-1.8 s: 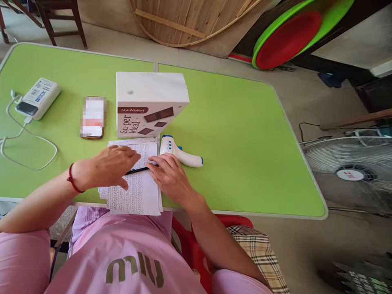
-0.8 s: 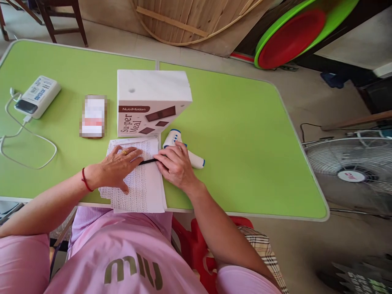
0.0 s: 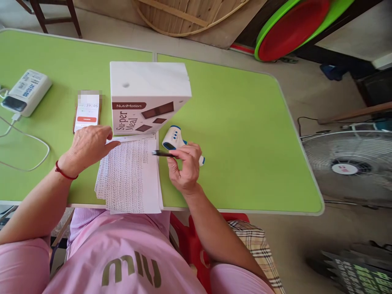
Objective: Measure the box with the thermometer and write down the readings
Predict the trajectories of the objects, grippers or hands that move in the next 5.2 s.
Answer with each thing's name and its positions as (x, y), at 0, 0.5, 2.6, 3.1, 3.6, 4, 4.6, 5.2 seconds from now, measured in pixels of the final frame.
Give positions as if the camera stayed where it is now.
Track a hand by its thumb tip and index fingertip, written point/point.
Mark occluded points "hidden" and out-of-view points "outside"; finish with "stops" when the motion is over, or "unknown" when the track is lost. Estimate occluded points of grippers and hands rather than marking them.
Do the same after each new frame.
white NutriMotion Super Meal box: (147, 100) (147, 100) hidden (152, 110) stops
white and blue infrared thermometer: (181, 145) (181, 145) (179, 146) (172, 160) (159, 157) stops
black pen: (168, 154) (188, 170) (132, 169) stops
left hand: (115, 143)/(107, 142) (113, 132)/(109, 130) unknown
right hand: (169, 158)/(168, 153) (173, 160)/(172, 155) (175, 153)/(182, 141) (165, 172)/(161, 169) (152, 165)/(149, 165) (151, 164)/(148, 166) stops

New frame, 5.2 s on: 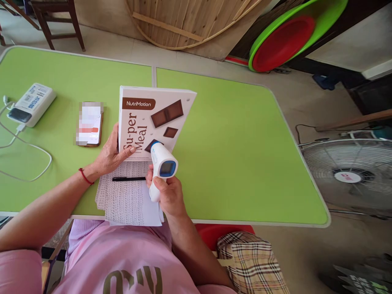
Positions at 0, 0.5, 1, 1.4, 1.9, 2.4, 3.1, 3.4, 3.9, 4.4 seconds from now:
white NutriMotion Super Meal box: (153, 123) (153, 123) (153, 124) (153, 125) (152, 123) (162, 117) (157, 110) (162, 108) stops
white and blue infrared thermometer: (161, 168) (161, 169) (161, 169) (160, 171) (161, 170) (183, 162) (187, 158) (191, 160) stops
black pen: (134, 179) (134, 179) (134, 179) (134, 179) (134, 179) (134, 179) (134, 179) (135, 179) (188, 185) (179, 186)
left hand: (136, 149)/(133, 124) (136, 149)/(132, 123) (137, 149)/(130, 124) (137, 148)/(129, 133) (136, 154)/(125, 138) (133, 148)/(123, 121) (122, 140)/(121, 119) (126, 148)/(121, 144) (139, 175)/(136, 154) (142, 176)/(147, 164)
right hand: (153, 176)/(148, 177) (152, 176)/(148, 176) (153, 176)/(149, 175) (152, 178)/(151, 175) (154, 178)/(154, 177) (172, 173)/(177, 164) (183, 165)/(182, 156) (151, 177)/(146, 176) (162, 171)/(165, 172) (153, 175)/(156, 181)

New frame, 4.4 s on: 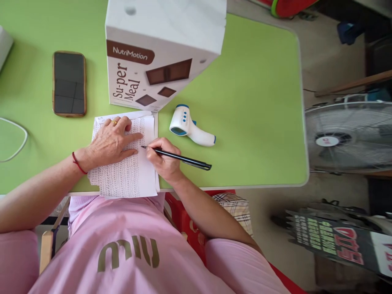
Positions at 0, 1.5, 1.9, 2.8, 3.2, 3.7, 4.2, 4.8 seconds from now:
white NutriMotion Super Meal box: (160, 54) (160, 54) (160, 54) (160, 54) (160, 54) (160, 54) (149, 56) (148, 67)
black pen: (178, 158) (177, 158) (176, 159) (179, 158) (178, 157) (187, 161) (155, 168) (155, 168)
left hand: (135, 150)/(140, 137) (136, 149)/(140, 137) (136, 150)/(140, 137) (136, 150)/(139, 136) (136, 150)/(139, 136) (134, 138)/(134, 129) (116, 108)/(107, 71) (123, 115)/(104, 84)
right hand: (147, 148)/(149, 153) (147, 148)/(151, 154) (148, 149)/(151, 154) (150, 148)/(152, 152) (150, 148)/(152, 153) (157, 145)/(156, 147) (170, 121)/(161, 114) (157, 117)/(159, 89)

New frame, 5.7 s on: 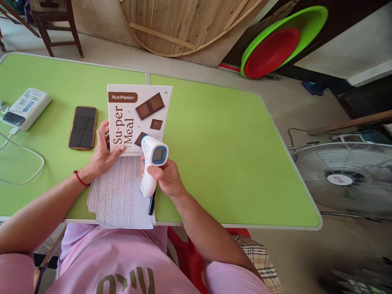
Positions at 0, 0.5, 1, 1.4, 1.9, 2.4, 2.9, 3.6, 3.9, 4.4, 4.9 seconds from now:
white NutriMotion Super Meal box: (138, 119) (137, 119) (138, 118) (137, 118) (134, 108) (145, 110) stops
white and blue infrared thermometer: (151, 163) (149, 163) (148, 163) (148, 163) (166, 146) (177, 148) (181, 154) stops
black pen: (153, 198) (153, 198) (153, 198) (153, 198) (153, 198) (153, 198) (156, 197) (172, 183) stops
left hand: (127, 150)/(112, 121) (126, 150)/(112, 121) (124, 149)/(111, 120) (124, 149)/(114, 129) (119, 143)/(107, 118) (113, 141)/(106, 119) (132, 181)/(135, 165) (135, 180)/(140, 166) stops
right hand: (142, 167)/(144, 168) (140, 168)/(144, 173) (138, 169)/(143, 172) (138, 169)/(144, 172) (158, 158)/(161, 148) (175, 156)/(175, 146) (169, 177)/(165, 183) (152, 175)/(152, 177) stops

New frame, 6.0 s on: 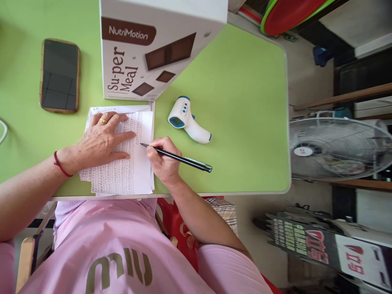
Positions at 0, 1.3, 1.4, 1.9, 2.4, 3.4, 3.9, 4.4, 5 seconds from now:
white NutriMotion Super Meal box: (156, 41) (156, 41) (156, 41) (156, 41) (156, 41) (131, 56) (131, 54) (133, 52) (132, 48)
white and blue infrared thermometer: (188, 122) (188, 122) (188, 122) (188, 122) (188, 122) (188, 122) (192, 101) (142, 123) (141, 126)
black pen: (177, 157) (176, 157) (180, 156) (161, 147) (157, 142) stops
left hand: (127, 152)/(134, 136) (127, 154)/(134, 138) (127, 154)/(133, 137) (106, 115)/(101, 99) (108, 119)/(98, 76) (109, 108)/(92, 67) (108, 108)/(92, 62) (109, 108)/(94, 64) (107, 109)/(93, 59)
right hand: (150, 147)/(151, 152) (150, 146)/(150, 151) (153, 145)/(152, 149) (159, 134)/(147, 127) (165, 115)/(156, 95) (172, 116)/(185, 89) (176, 120)/(181, 108) (127, 139)/(131, 140) (125, 140)/(130, 142)

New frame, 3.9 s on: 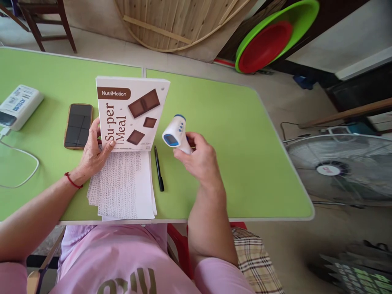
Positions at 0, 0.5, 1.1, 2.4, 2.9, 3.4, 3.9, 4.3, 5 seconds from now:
white NutriMotion Super Meal box: (130, 114) (131, 113) (130, 112) (129, 111) (129, 110) (133, 112) (141, 112) stops
white and blue infrared thermometer: (178, 137) (140, 156) (140, 157) (166, 148) (179, 141) (183, 148) stops
black pen: (159, 168) (159, 168) (159, 168) (159, 168) (159, 168) (159, 168) (159, 168) (181, 161) (177, 179)
left hand: (116, 144)/(105, 116) (116, 145)/(107, 117) (115, 145)/(106, 115) (118, 148)/(105, 115) (118, 148)/(105, 115) (116, 146)/(112, 127) (119, 149)/(107, 125) (130, 168)/(131, 167) (132, 185)/(135, 178)
right hand: (172, 150)/(176, 140) (131, 167)/(135, 168) (129, 168)/(134, 169) (156, 155)/(157, 154) (171, 151)/(179, 142) (143, 157)/(142, 135) (153, 158)/(156, 154) (181, 160)/(170, 151) (153, 174)/(153, 173)

